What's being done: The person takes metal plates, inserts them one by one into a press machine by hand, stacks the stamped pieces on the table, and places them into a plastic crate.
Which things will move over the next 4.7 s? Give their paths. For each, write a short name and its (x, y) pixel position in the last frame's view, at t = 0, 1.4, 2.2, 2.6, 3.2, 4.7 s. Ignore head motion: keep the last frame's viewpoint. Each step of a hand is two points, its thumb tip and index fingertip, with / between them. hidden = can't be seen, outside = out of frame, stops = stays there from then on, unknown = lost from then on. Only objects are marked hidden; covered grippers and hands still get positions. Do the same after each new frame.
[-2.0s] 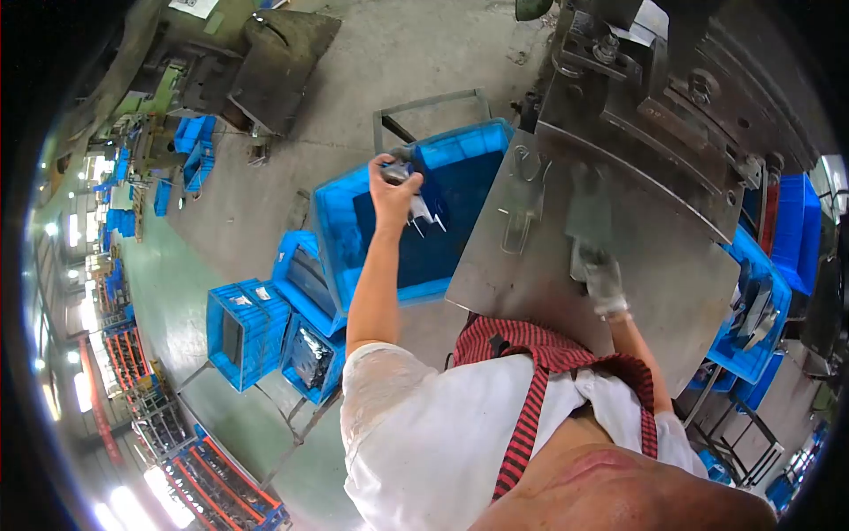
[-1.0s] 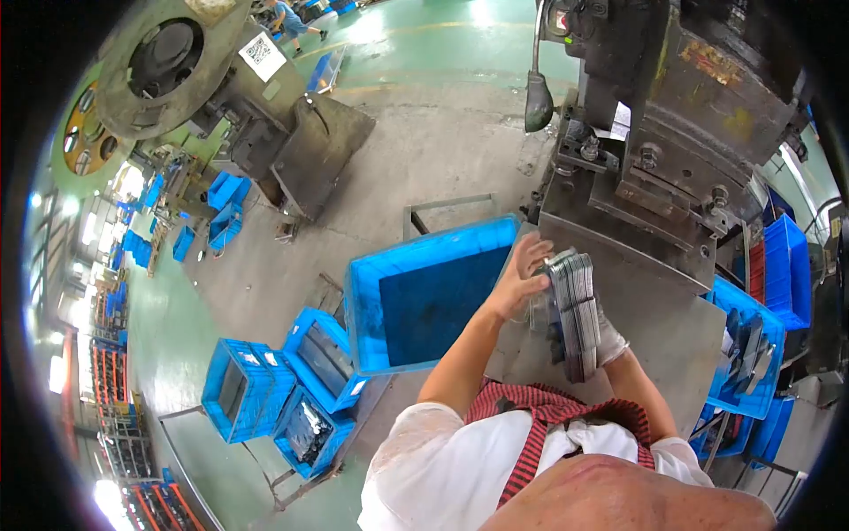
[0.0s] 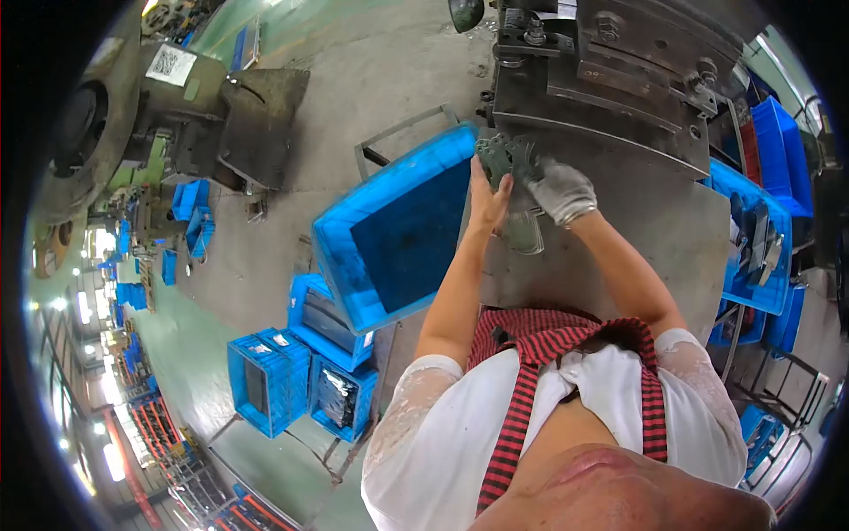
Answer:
stack of flat metal plates: (511, 186) (525, 173) (518, 181) stops
forked metal plate: hidden (566, 206) (580, 216) (505, 197) (462, 203) (657, 91)
left hand: (508, 174)/(482, 156) (497, 151)/(494, 158) (547, 198)/(502, 152) (507, 193)/(485, 163) (518, 193)/(482, 166) (511, 179)/(492, 180)
right hand: (529, 181)/(542, 172) (580, 210)/(569, 201) (589, 229)/(585, 214) (558, 201)/(544, 194) (538, 197)/(527, 195) (624, 105)/(619, 100)

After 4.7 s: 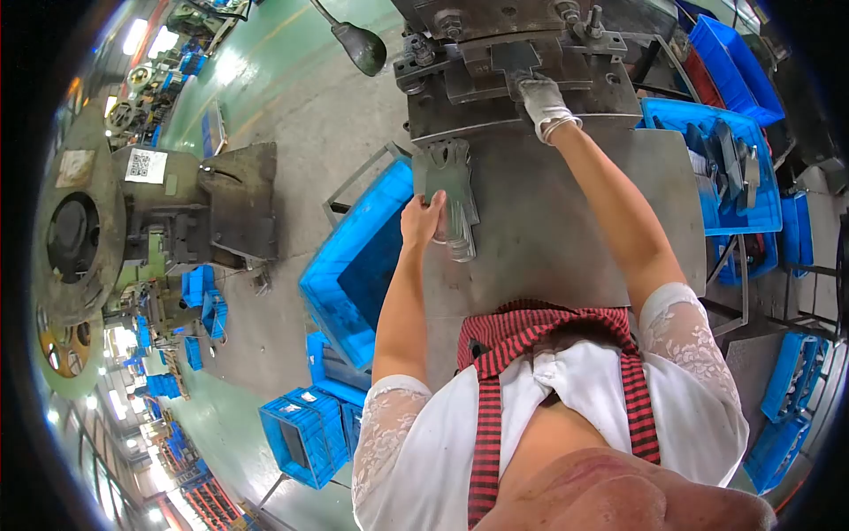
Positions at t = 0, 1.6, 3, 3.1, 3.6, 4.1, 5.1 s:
forked metal plate: (515, 58) (531, 183) (531, 183) (531, 183) (531, 183) (531, 183) hidden
forked metal plate: hidden (515, 60) (522, 89) (523, 82) (515, 59) (518, 67) (527, 189)
forked metal plate: hidden hidden hidden hidden (449, 180) (436, 155) (514, 59)
left hand: (442, 195)/(431, 202) (461, 136)/(434, 135) (524, 109)/(518, 110) (524, 96)/(520, 99) (445, 191)/(429, 196) (426, 168)/(430, 175) (452, 160)/(426, 160)
right hand: (521, 84)/(517, 82) (524, 84)/(517, 81) (546, 119)/(541, 114) (538, 108)/(533, 102) (520, 83)/(515, 76) stops

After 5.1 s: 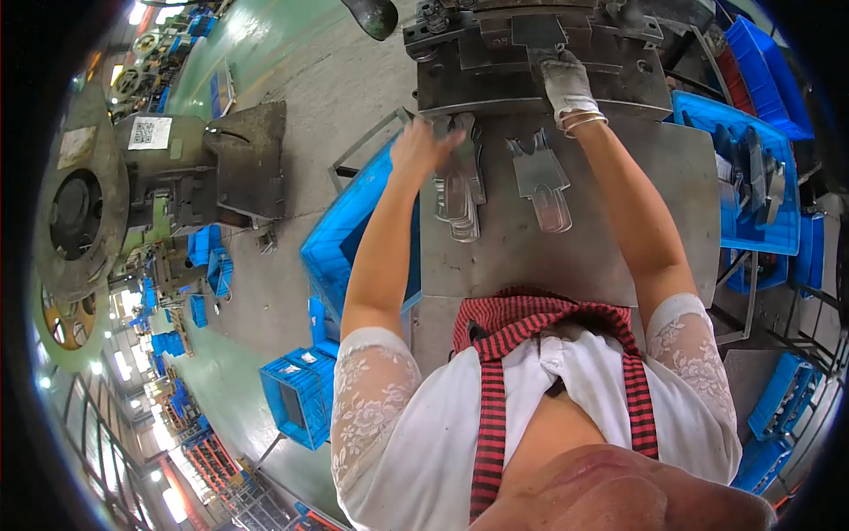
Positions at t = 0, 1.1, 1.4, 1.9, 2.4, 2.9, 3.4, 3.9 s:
forked metal plate: (537, 35) (539, 187) (539, 187) (539, 187) hidden hidden hidden hidden
forked metal plate: hidden (538, 34) (537, 33) (549, 143) (535, 179) (530, 173) (523, 181) (523, 181)
forked metal plate: hidden hidden (454, 157) (468, 108) (449, 109) (441, 120) (547, 63) (539, 33)
left hand: (461, 137)/(433, 134) (519, 36)/(515, 51) (460, 161)/(433, 155) (454, 114)/(459, 122) (440, 119)/(443, 122) (432, 125)/(436, 133) (532, 66)/(531, 73) (455, 125)/(430, 120)
right hand: (544, 63)/(535, 51) (545, 62)/(538, 55) (546, 70)/(537, 61) (565, 179)/(564, 174) (530, 187)/(543, 144) (520, 189)/(522, 144) (557, 110)/(549, 114) (548, 66)/(537, 62)

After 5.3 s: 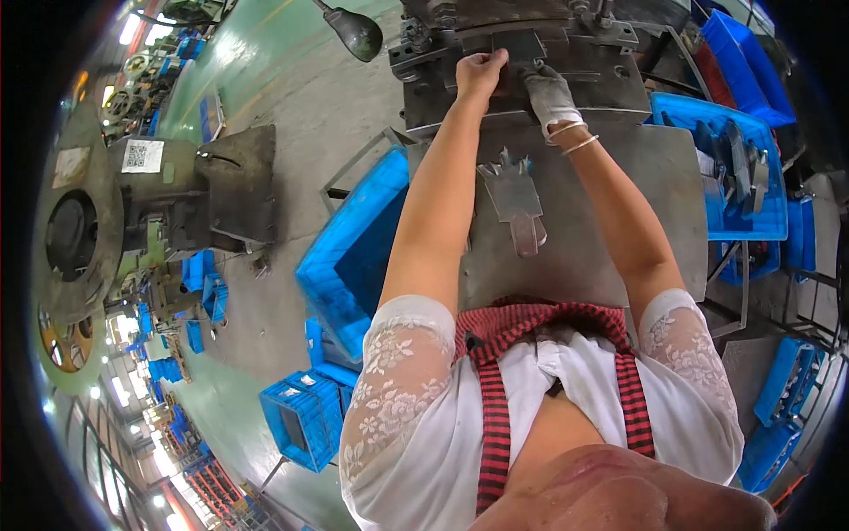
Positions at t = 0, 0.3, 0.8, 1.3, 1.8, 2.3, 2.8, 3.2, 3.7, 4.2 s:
forked metal plate: (519, 48) (516, 47) (532, 68) (533, 196) (516, 203) (507, 201) (506, 191) (503, 190) (516, 191) (517, 191)
forked metal plate: hidden hidden hidden hidden hidden hidden hidden hidden (432, 177) (516, 94)
left hand: (503, 55)/(496, 64) (447, 180)/(418, 175) (499, 172)/(484, 177) (514, 205)/(486, 182) (515, 210)/(483, 187) (523, 221)/(488, 200) (515, 217)/(483, 201) (517, 205)/(489, 192) (437, 192)/(405, 183) (451, 165)/(424, 157)
right hand: (525, 75)/(523, 72) (524, 71)/(517, 71) (547, 121)/(542, 101) (539, 163)/(549, 157) (529, 168)/(536, 160) (518, 165)/(524, 165) (513, 163)/(519, 163) (520, 184)/(522, 173) (531, 179)/(531, 164) (529, 124)/(524, 110)

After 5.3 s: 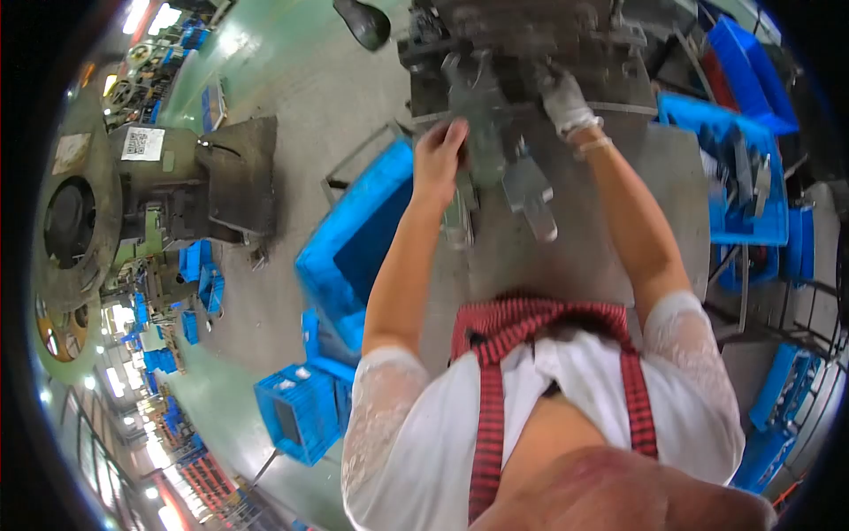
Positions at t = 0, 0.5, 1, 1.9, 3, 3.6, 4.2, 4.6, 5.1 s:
forked metal plate: (528, 53) (524, 180) (524, 180) (524, 180) (524, 180) hidden hidden hidden hidden
forked metal plate: (476, 104) (528, 43) (531, 51) (533, 41) (538, 121) (527, 190) (527, 190) hidden hidden
forked metal plate: hidden hidden hidden hidden (480, 106) (528, 41) (528, 48) (517, 163) (516, 184)
left hand: (461, 127)/(467, 139) (514, 44)/(517, 58) (452, 183)/(430, 186) (546, 166)/(533, 142) (457, 120)/(462, 127) (497, 66)/(489, 73) (508, 149)/(502, 155) (477, 150)/(467, 136) (416, 182)/(407, 190)
right hand: (540, 85)/(533, 72) (566, 126)/(565, 122) (540, 84)/(535, 74) (538, 70)/(528, 62) (548, 151)/(549, 138) (531, 67)/(521, 61) (542, 68)/(536, 62) (544, 188)/(540, 178) (543, 188)/(547, 184)

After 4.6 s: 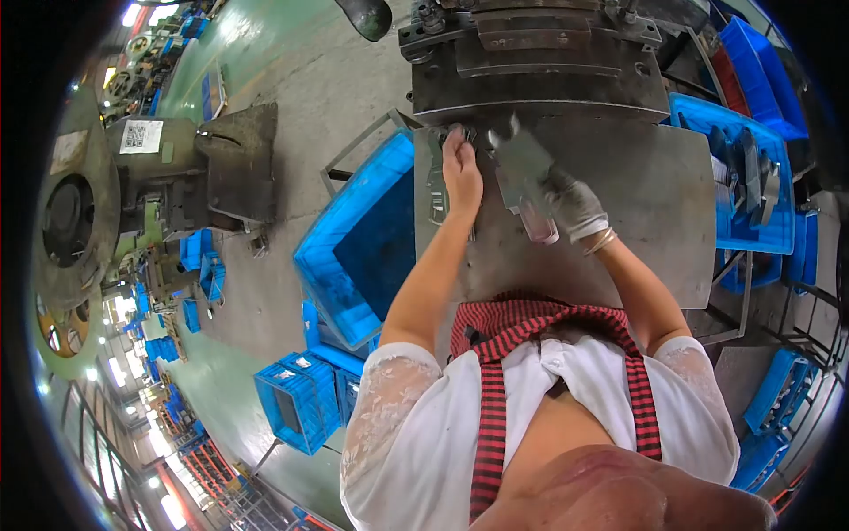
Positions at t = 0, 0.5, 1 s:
forked metal plate: (523, 162) (521, 185) (521, 185)
forked metal plate: hidden (448, 168) (444, 146)
left hand: (481, 148)/(471, 132) (417, 179)/(408, 187) (444, 154)/(435, 154)
right hand: (550, 189)/(545, 179) (549, 191)/(554, 186) (515, 169)/(504, 171)

